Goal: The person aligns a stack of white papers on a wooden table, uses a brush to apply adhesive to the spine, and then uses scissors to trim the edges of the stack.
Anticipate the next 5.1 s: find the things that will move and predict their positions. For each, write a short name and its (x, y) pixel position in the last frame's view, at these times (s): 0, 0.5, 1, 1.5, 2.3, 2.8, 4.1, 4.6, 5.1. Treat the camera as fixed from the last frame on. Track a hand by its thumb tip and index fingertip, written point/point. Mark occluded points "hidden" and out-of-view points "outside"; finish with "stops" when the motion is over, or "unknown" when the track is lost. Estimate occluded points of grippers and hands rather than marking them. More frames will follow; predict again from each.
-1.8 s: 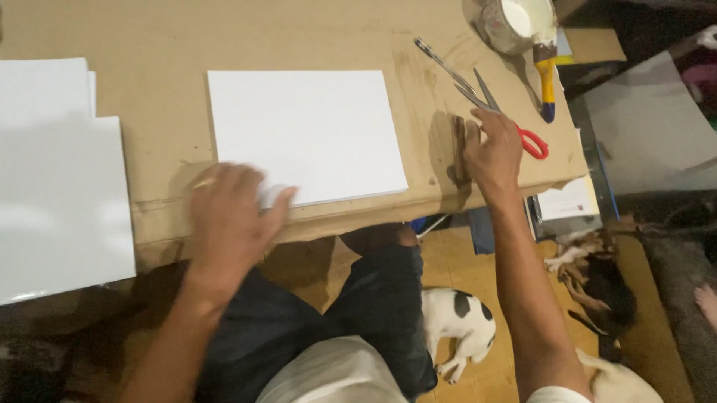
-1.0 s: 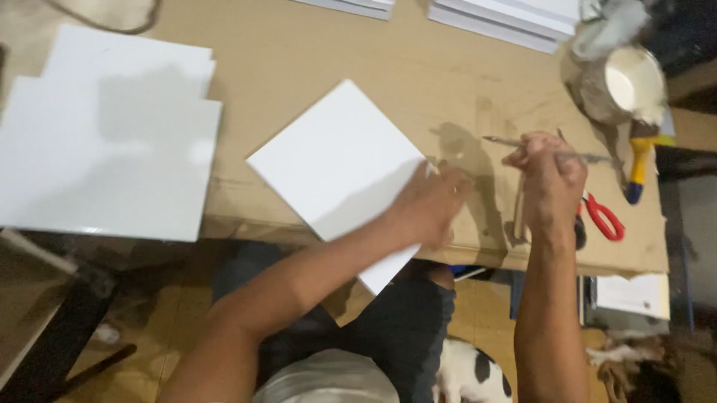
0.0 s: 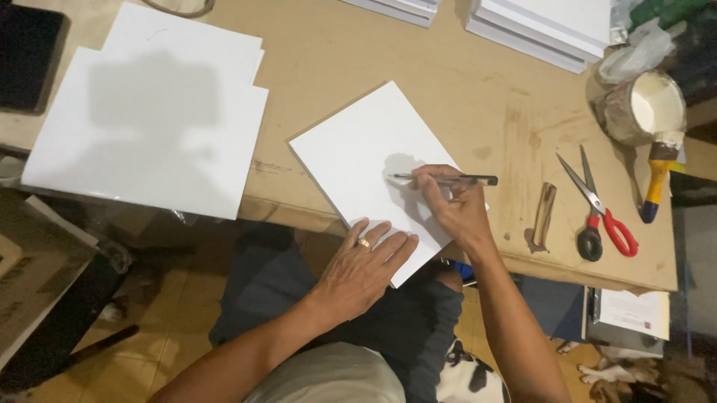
stack of white paper: (389, 181) (389, 181) (389, 181) (391, 185) (427, 165) (424, 165) (411, 182) (418, 168) (417, 158)
ballpoint pen: (445, 178) (564, 135) (548, 159) stops
red and black handled scissors: (597, 207) (597, 207) (597, 207) (597, 207) (597, 207) (597, 207) (597, 207) (607, 215) (590, 301)
left hand: (383, 271)/(414, 242) (393, 248)/(412, 243) (391, 257)/(411, 246) (376, 247)/(397, 234) (361, 220)/(359, 218) (357, 220)/(361, 215) (361, 237)/(348, 159) (450, 226)/(471, 217) (381, 107)/(377, 93)
right hand: (420, 182)/(409, 177) (549, 145)/(555, 180) (497, 238)/(500, 229) (403, 261)/(397, 268) (388, 240)/(378, 226) (476, 246)/(466, 243) (488, 266)/(487, 255) (603, 243)/(611, 236) (583, 315)/(592, 283)

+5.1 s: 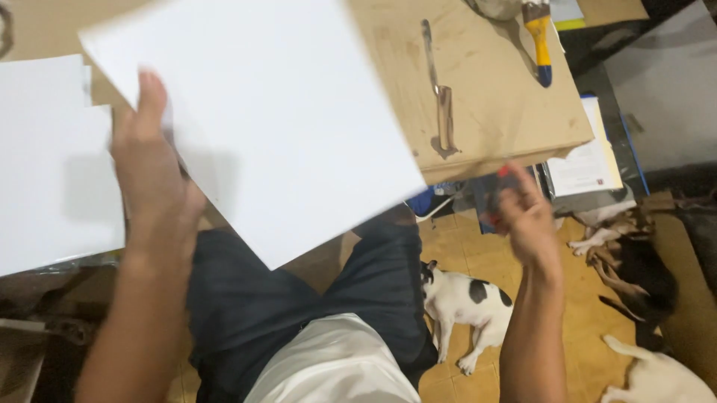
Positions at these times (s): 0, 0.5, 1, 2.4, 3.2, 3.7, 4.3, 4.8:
stack of white paper: (260, 112) (275, 153) (273, 143) (278, 166) (254, 163) (256, 165) (296, 166) (298, 184)
red and black handled scissors: (506, 181) (480, 190) (413, 244) (414, 261) (412, 263) (412, 266) (417, 272) (458, 293)
left hand: (150, 72)/(167, 61) (193, 193)/(152, 179) (293, 208)/(298, 206) (292, 244)/(296, 245) (267, 230)/(278, 244) (269, 229)/(279, 241) (249, 225)/(270, 218) (308, 251)/(310, 236)
right hand: (503, 197)/(504, 164) (483, 224)/(489, 198) (406, 291)/(397, 262) (403, 294)/(396, 279) (397, 297)/(396, 276) (399, 294)/(398, 275) (400, 304)/(409, 276) (440, 320)/(434, 301)

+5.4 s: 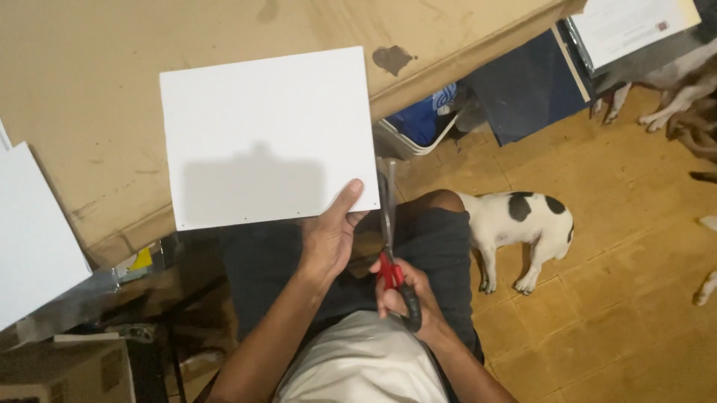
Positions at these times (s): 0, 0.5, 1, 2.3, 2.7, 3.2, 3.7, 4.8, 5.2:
stack of white paper: (269, 138) (271, 137) (269, 138) (271, 141) (269, 141) (270, 143) (278, 184) (278, 186) (278, 204)
red and black handled scissors: (389, 249) (387, 242) (384, 243) (382, 237) (382, 234) (384, 239) (389, 244) (386, 254) (387, 241)
left hand: (358, 187)/(333, 159) (362, 189)/(343, 168) (362, 187)/(341, 165) (362, 187)/(339, 165) (362, 187)/(342, 167) (313, 187)/(309, 182) (321, 227)/(312, 217) (318, 229)/(298, 208) (318, 251)/(307, 229)
right hand: (387, 298)/(372, 273) (382, 285)/(368, 266) (378, 286)/(367, 266) (365, 272)/(364, 257) (365, 272)/(366, 261) (369, 280)/(366, 261) (368, 276)/(367, 269) (371, 294)/(368, 277) (370, 283)/(366, 269)

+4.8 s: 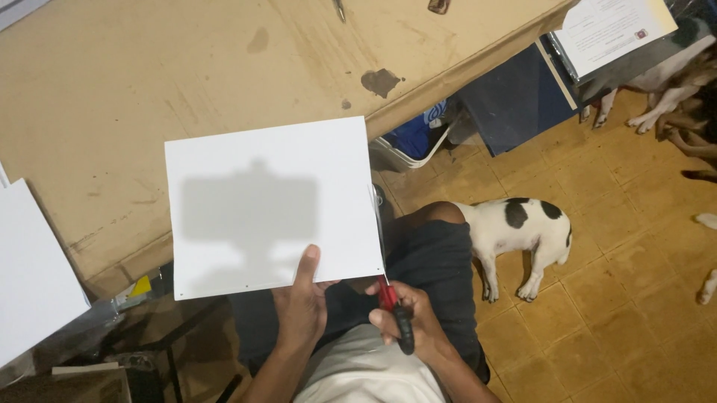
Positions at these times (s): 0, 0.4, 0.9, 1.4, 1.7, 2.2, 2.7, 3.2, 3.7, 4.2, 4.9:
stack of white paper: (272, 208) (274, 226) (275, 228) (275, 228) (277, 233) stops
left hand: (314, 249)/(293, 229) (315, 271)/(304, 249) (314, 272)/(300, 246) (317, 273)/(303, 245) (317, 276)/(296, 245) (315, 278)/(294, 248) (318, 277)/(305, 251) (318, 278)/(315, 258) (320, 279)/(294, 249) (320, 279)/(306, 252) (320, 280)/(311, 260)
right hand: (370, 312)/(367, 294) (369, 300)/(365, 286) (361, 300)/(362, 289) (374, 309)/(375, 306) (365, 302)/(371, 292) (372, 305)/(373, 297) (364, 303)/(365, 291) (371, 306)/(368, 293) (365, 303)/(364, 289) (364, 303)/(367, 289) (372, 307)/(375, 296)

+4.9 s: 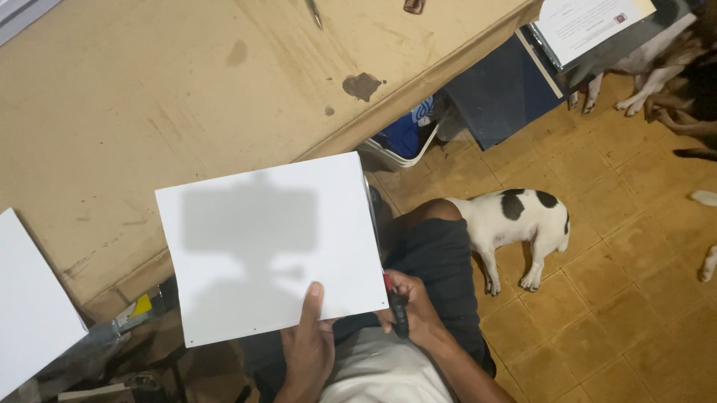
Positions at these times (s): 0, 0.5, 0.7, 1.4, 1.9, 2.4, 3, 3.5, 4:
red and black handled scissors: (382, 262) (384, 262) (383, 264) (383, 265) (382, 263) (378, 254) (377, 245) (378, 243) (377, 237)
left hand: (316, 287)/(306, 268) (314, 289)/(298, 264) (315, 289)/(307, 271) (316, 289)/(301, 267) (315, 292)/(296, 266) (314, 294)/(283, 262) (312, 297)/(283, 267) stops
right hand: (371, 310)/(374, 299) (372, 306)/(381, 304) (371, 311)/(377, 303) (366, 306)/(361, 286) (367, 304)/(367, 292) (362, 292)/(362, 284) (362, 283)/(360, 271) (366, 280)/(371, 284) (357, 275)/(369, 272)

